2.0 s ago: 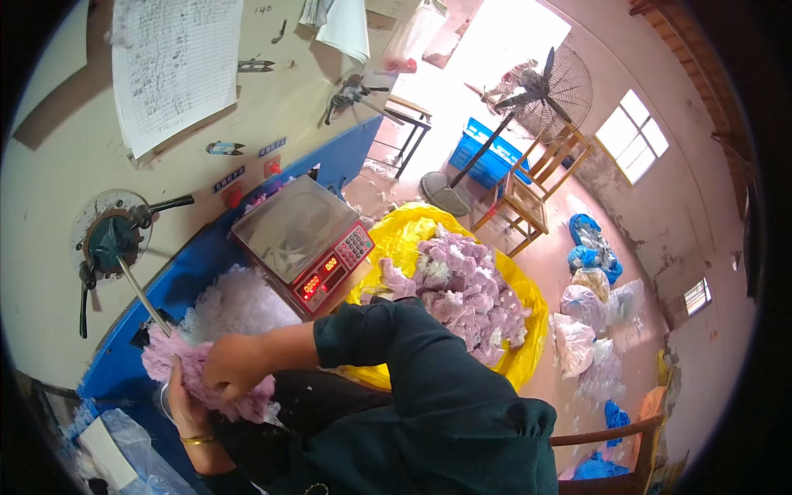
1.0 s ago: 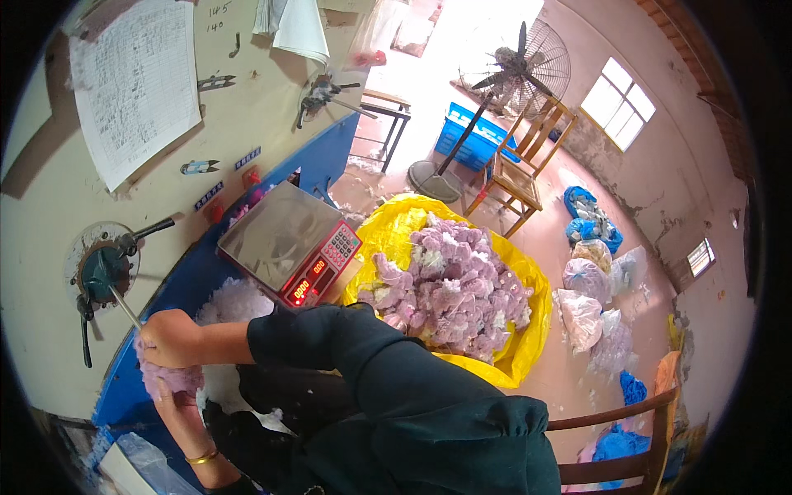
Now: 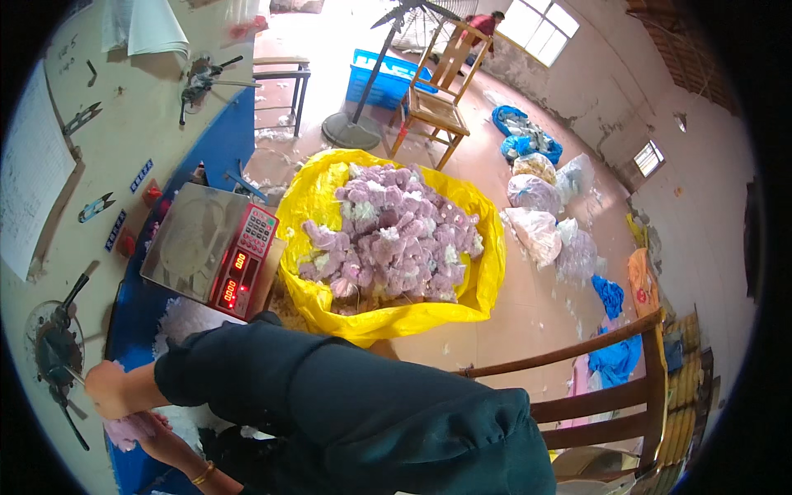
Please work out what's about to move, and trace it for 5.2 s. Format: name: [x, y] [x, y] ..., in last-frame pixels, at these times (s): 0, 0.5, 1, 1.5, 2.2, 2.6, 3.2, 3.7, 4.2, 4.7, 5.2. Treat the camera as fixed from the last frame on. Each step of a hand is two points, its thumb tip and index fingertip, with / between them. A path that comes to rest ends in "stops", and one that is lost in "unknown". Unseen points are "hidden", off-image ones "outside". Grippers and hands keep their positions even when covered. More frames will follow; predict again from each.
pink plush bunny: [126, 423] [127, 394] [137, 422] [91, 400] [104, 420] [133, 416] [120, 428] [112, 427] [95, 389] [147, 372] [204, 236]
left hand: [141, 414]/[132, 403] [109, 421]/[102, 411] [122, 446]/[125, 425] [120, 414]/[119, 406] [123, 431]/[115, 420] [117, 424]/[120, 407] [128, 434]/[124, 410] [132, 444]/[123, 434] [118, 416]/[112, 405] [173, 455]/[167, 438] [208, 460]/[210, 453]
right hand: [104, 405]/[108, 399] [102, 401]/[107, 396] [116, 410]/[118, 401] [101, 389]/[104, 383] [102, 410]/[103, 400] [114, 398]/[121, 395] [154, 429]/[128, 416] [155, 448]/[110, 411] [145, 432]/[100, 388] [187, 406]/[147, 365] [202, 192]/[223, 172]

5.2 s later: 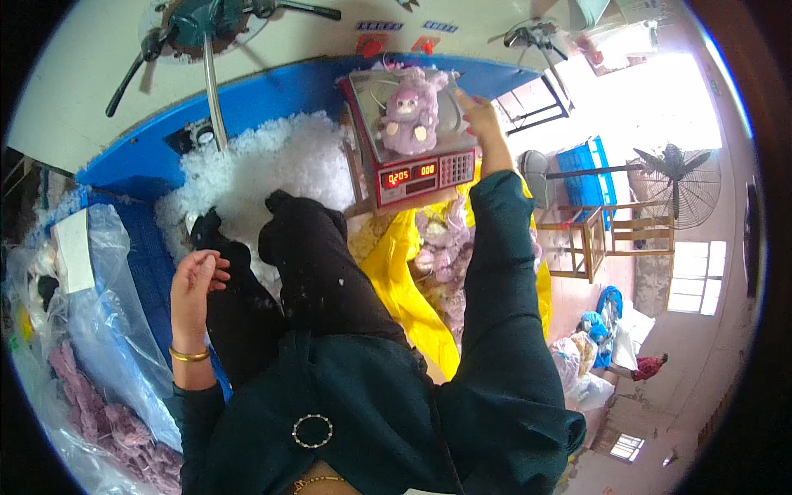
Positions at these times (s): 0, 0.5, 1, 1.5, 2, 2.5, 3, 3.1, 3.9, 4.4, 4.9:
pink plush bunny: [411, 115] [326, 142] [227, 114] [241, 99] [308, 110] hidden hidden hidden hidden hidden hidden
pink plush bunny: hidden [128, 432] [128, 432] [128, 432] [128, 432] [114, 399] [144, 315] [160, 300] [256, 280] [255, 262] [205, 229]
left hand: [210, 258]/[217, 253] [239, 269]/[241, 255] [220, 162]/[179, 129] [225, 106]/[195, 82] [206, 200]/[172, 178] [117, 400]/[113, 405] [112, 299]/[127, 287] [130, 294]/[143, 279] [155, 241]/[194, 224] [245, 277]/[251, 245] [193, 235]/[186, 213]
right hand: [455, 93]/[474, 100] [311, 158]/[319, 137] [218, 171]/[247, 101] [227, 106]/[224, 81] [303, 103]/[297, 87] [423, 199]/[415, 179] [197, 323]/[175, 275] [200, 286]/[191, 239] [254, 271]/[262, 271] [257, 246]/[252, 244] [226, 250]/[217, 233]

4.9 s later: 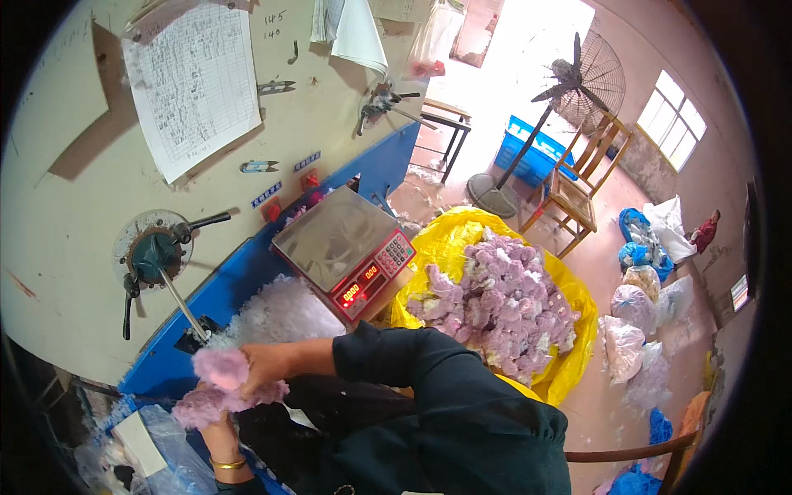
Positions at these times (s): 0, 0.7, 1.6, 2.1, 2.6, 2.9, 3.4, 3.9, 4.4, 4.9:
pink plush bunny: [223, 389] [193, 352] [199, 334] [191, 326] [189, 322] [202, 342] [225, 357] [219, 369] [196, 329] [192, 329]
left hand: [224, 400]/[214, 388] [187, 339]/[186, 331] [187, 352]/[186, 343] [200, 342]/[191, 326] [213, 328]/[190, 328] [212, 347]/[190, 345] [209, 361]/[211, 347] [199, 347]/[218, 338] [236, 353]/[215, 349] [205, 330]/[215, 329]
right hand: [242, 397]/[234, 390] [217, 345]/[211, 329] [193, 333]/[189, 312] [176, 300]/[170, 285] [167, 272]/[175, 266] [178, 292]/[187, 294] [229, 346]/[223, 354] [234, 369]/[242, 355] [196, 316]/[206, 307] [178, 293]/[191, 288]

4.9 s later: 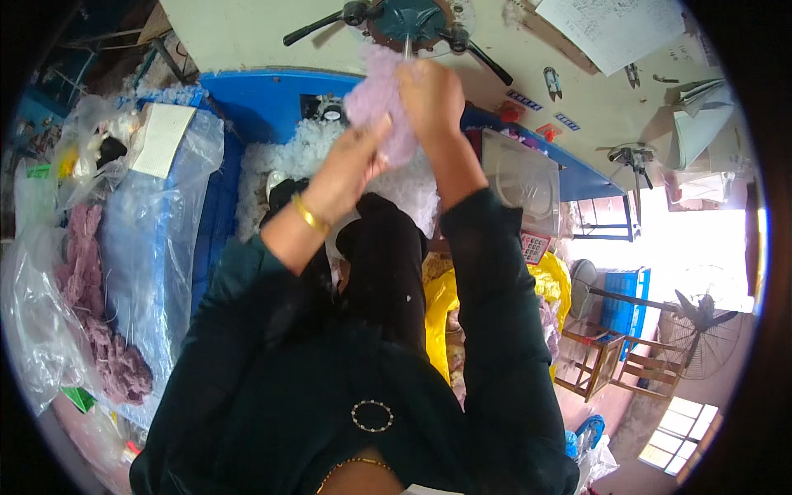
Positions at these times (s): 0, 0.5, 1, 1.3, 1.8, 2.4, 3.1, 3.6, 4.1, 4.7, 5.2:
pink plush bunny: [379, 109] [375, 114] [377, 136] [386, 110] [400, 78] [376, 111] [373, 97] [353, 83] [343, 64] [373, 85] [527, 199]
left hand: [392, 125]/[393, 133] [395, 131]/[392, 136] [378, 149]/[389, 136] [395, 157]/[394, 145] [379, 135]/[395, 123] [357, 118]/[369, 116] [385, 125]/[397, 121] [351, 117]/[368, 117] [362, 114]/[361, 112] [369, 160]/[372, 148] [348, 244]/[362, 241]
right hand: [398, 69]/[411, 79] [389, 80]/[401, 89] [392, 104]/[400, 113] [404, 115]/[409, 131] [413, 98]/[417, 106] [401, 111]/[414, 131] [376, 135]/[399, 94] [365, 129]/[386, 109] [346, 101]/[364, 93] [349, 121]/[362, 107] [519, 184]/[525, 183]

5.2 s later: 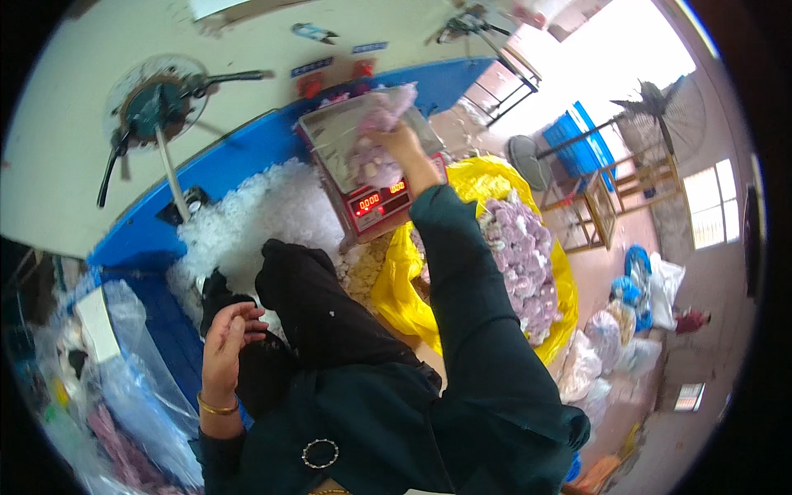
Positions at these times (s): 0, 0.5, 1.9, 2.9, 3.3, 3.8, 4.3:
pink plush bunny: [380, 142] [377, 139] [223, 170] hidden hidden hidden hidden
pink plush bunny: hidden hidden hidden [177, 467] [150, 370] [212, 280] [235, 287]
left hand: [234, 319]/[249, 305] [222, 323]/[236, 317] [212, 217]/[178, 197] [189, 479]/[193, 487] [152, 391]/[156, 394] [225, 321]/[212, 318] [234, 312]/[233, 289]
right hand: [357, 139]/[368, 131] [427, 107]/[437, 119] [217, 226]/[196, 191] [333, 217]/[326, 203] [234, 373]/[215, 365] [208, 295]/[201, 285] [244, 309]/[220, 283]

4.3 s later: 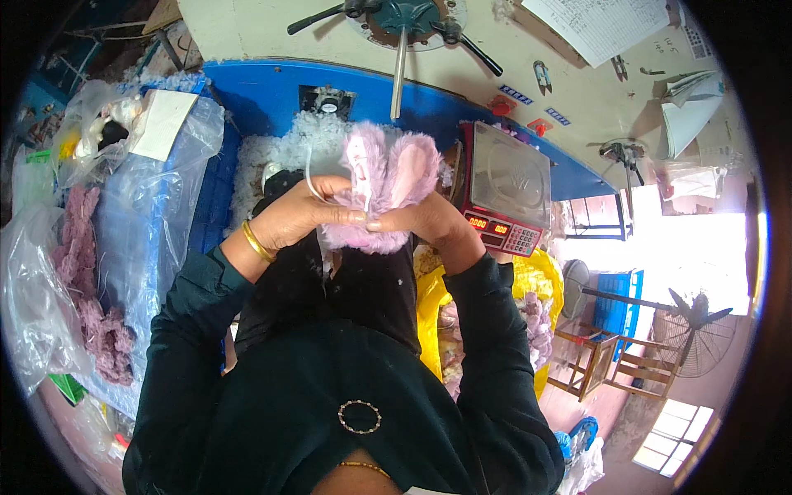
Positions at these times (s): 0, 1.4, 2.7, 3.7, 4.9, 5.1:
pink plush bunny: [377, 198] [384, 104] [395, 125] [378, 81] [377, 105] [367, 108]
left hand: [357, 215]/[369, 197] [373, 81]/[384, 91] [369, 140]/[366, 120] [394, 121]/[386, 114] [393, 146]/[386, 148] [384, 138]/[378, 127]
right hand: [375, 221]/[364, 183] [413, 67]/[416, 63] [406, 90]/[403, 90] [389, 64]/[401, 67] [390, 70]/[402, 83] [387, 75]/[399, 88]

